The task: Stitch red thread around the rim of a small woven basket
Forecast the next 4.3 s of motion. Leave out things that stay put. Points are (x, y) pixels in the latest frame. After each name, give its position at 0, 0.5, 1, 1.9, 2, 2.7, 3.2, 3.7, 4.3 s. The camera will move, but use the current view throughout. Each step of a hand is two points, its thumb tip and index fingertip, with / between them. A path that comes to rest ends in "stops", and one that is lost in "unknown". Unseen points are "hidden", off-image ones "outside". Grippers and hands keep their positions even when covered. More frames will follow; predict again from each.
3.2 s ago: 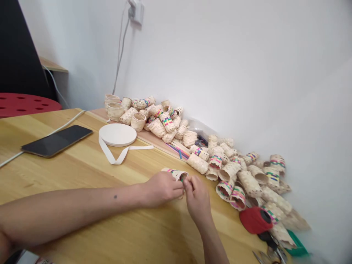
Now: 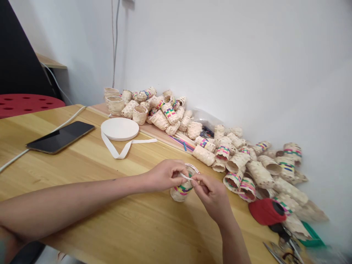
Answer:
small woven basket with colored bands: (183, 185) (183, 183) (183, 184) (182, 168) (182, 167) (178, 171) (178, 171) (179, 163) (181, 164)
needle with red thread: (191, 180) (191, 177) (191, 177) (201, 173) (212, 183) (188, 171) (188, 171) (187, 176) (186, 179)
left hand: (187, 182)/(188, 182) (187, 179)/(187, 180) (189, 177)/(189, 178) (186, 175)/(184, 179) (185, 174)/(183, 178) (183, 169)/(186, 172) (183, 170)/(185, 172) (184, 171)/(182, 173) (184, 174)/(182, 175)
right hand: (193, 181)/(190, 184) (194, 180)/(190, 178) (193, 180)/(190, 181) (211, 181)/(207, 181) (221, 187)/(218, 190) (193, 176)/(187, 173) (193, 177)/(187, 174) (190, 177)/(185, 177) (189, 175)/(191, 174)

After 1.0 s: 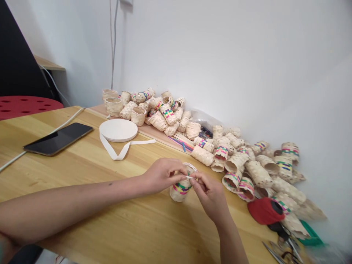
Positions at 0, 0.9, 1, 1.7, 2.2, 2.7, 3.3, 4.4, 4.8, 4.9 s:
small woven basket with colored bands: (181, 184) (180, 168) (180, 167) (176, 172) (176, 172) (178, 164) (180, 165) (179, 173) (184, 174) (184, 172)
needle with red thread: (190, 177) (199, 173) (209, 183) (186, 171) (186, 172) (186, 176) (185, 180) (192, 181) (207, 192) (201, 178)
left hand: (187, 178)/(187, 178) (184, 175)/(183, 179) (184, 174)/(181, 178) (181, 169)/(184, 172) (181, 170)/(183, 173) (182, 171)/(181, 174) (183, 174)/(180, 175) (186, 189)/(181, 188) (188, 182)/(183, 185) (188, 180)/(185, 184)
right hand: (192, 180)/(189, 181) (209, 181)/(205, 181) (219, 187)/(215, 189) (192, 176)/(186, 174) (191, 177)/(185, 175) (188, 177)/(183, 178) (188, 175)/(189, 174) (200, 173)/(196, 178) (238, 193)/(234, 194) (217, 180)/(214, 181)

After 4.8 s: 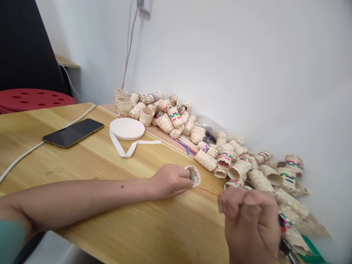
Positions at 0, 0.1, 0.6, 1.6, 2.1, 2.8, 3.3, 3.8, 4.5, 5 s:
small woven basket with colored bands: (189, 177) (189, 174) (184, 177) (185, 165) (186, 165) (184, 169) (184, 177) (184, 171) stops
needle with red thread: (215, 194) (207, 182) (197, 175) (193, 177) (190, 180) (190, 181) (200, 180) (211, 191) (195, 175) (193, 176)
left hand: (193, 185)/(187, 188) (193, 183)/(190, 186) (189, 173)/(191, 175) (187, 173)/(187, 175) (188, 175)/(188, 174) (188, 185)/(186, 185) (189, 192)/(184, 192) (187, 181)/(185, 182) (189, 172)/(191, 173) (190, 174)/(192, 174)
right hand: (245, 197)/(241, 199) (224, 184)/(221, 185) (199, 179)/(196, 179) (195, 180)/(191, 180) (193, 178)/(190, 177) (192, 180)/(190, 183) (202, 177)/(198, 183) (227, 188)/(222, 191) (198, 179)/(194, 178) (196, 179)/(192, 177)

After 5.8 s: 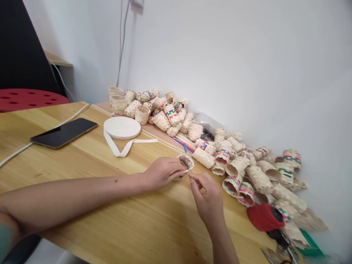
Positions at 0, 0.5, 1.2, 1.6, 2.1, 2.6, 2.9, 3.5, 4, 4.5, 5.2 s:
small woven basket with colored bands: (182, 166) (183, 165) (183, 169) (181, 169) (182, 172) (183, 171) (181, 174) (181, 177) (184, 172) (184, 193) (179, 196)
needle with red thread: (190, 175) (187, 176) (188, 180) (186, 181) (189, 179) (203, 185) (193, 182) (202, 182) (216, 178) (202, 180) (206, 166)
left hand: (186, 173)/(186, 174) (185, 176)/(183, 176) (185, 184)/(184, 182) (185, 184)/(183, 183) (185, 185)/(185, 185) (186, 180)/(183, 182) (188, 177)/(188, 176) (187, 180)/(185, 179) (186, 180)/(178, 181) (189, 182)/(193, 174) (187, 177)/(186, 179)
right hand: (193, 179)/(188, 178) (188, 177)/(185, 178) (192, 177)/(189, 175) (188, 181)/(184, 183) (193, 176)/(191, 177) (222, 183)/(224, 181) (200, 178)/(198, 173) (210, 176)/(209, 174) (229, 176)/(231, 175) (215, 171)/(215, 171) (211, 171)/(217, 165)

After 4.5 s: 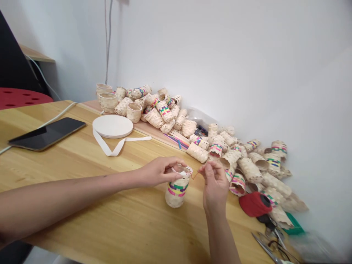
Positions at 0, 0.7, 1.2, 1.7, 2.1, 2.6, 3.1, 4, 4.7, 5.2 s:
small woven basket with colored bands: (178, 188) (173, 191) (167, 188) (164, 190) (165, 189) (167, 189) (165, 192) (164, 198) (155, 186) (157, 186)
needle with red thread: (196, 174) (199, 161) (183, 173) (183, 180) (186, 178) (189, 182) (188, 186) (197, 176) (182, 156) (173, 164)
left hand: (182, 177)/(187, 168) (181, 172)/(180, 174) (181, 183)/(179, 174) (183, 187)/(183, 180) (181, 185)/(181, 184) (179, 182)/(182, 182) (178, 180)/(183, 178) (181, 184)/(182, 180) (186, 159)/(184, 167) (182, 153)/(185, 158)
right hand: (208, 164)/(208, 164) (205, 164)/(210, 159) (189, 176)/(181, 172) (185, 181)/(185, 188) (190, 179)/(187, 182) (199, 178)/(195, 173) (191, 189)/(187, 187) (204, 176)/(200, 177) (191, 155)/(189, 150) (178, 165)/(174, 165)

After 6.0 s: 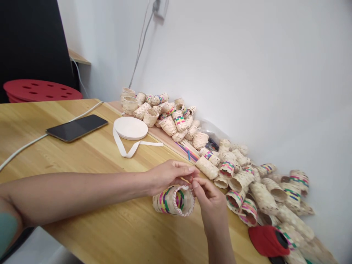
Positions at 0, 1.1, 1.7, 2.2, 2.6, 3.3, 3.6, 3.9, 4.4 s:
small woven basket with colored bands: (174, 200) (174, 200) (174, 200) (172, 203) (171, 203) (177, 207) stops
needle with red thread: (188, 181) (191, 182) (191, 179) (191, 180) (194, 179) (195, 184) (195, 183) (195, 183) (195, 180)
left hand: (198, 169)/(198, 175) (201, 175)/(199, 181) (199, 170)/(195, 178) (199, 171)/(195, 177) (198, 167)/(195, 176) (196, 188)/(203, 175) (193, 189)/(204, 176) (196, 189)/(203, 177) (195, 184)/(201, 175)

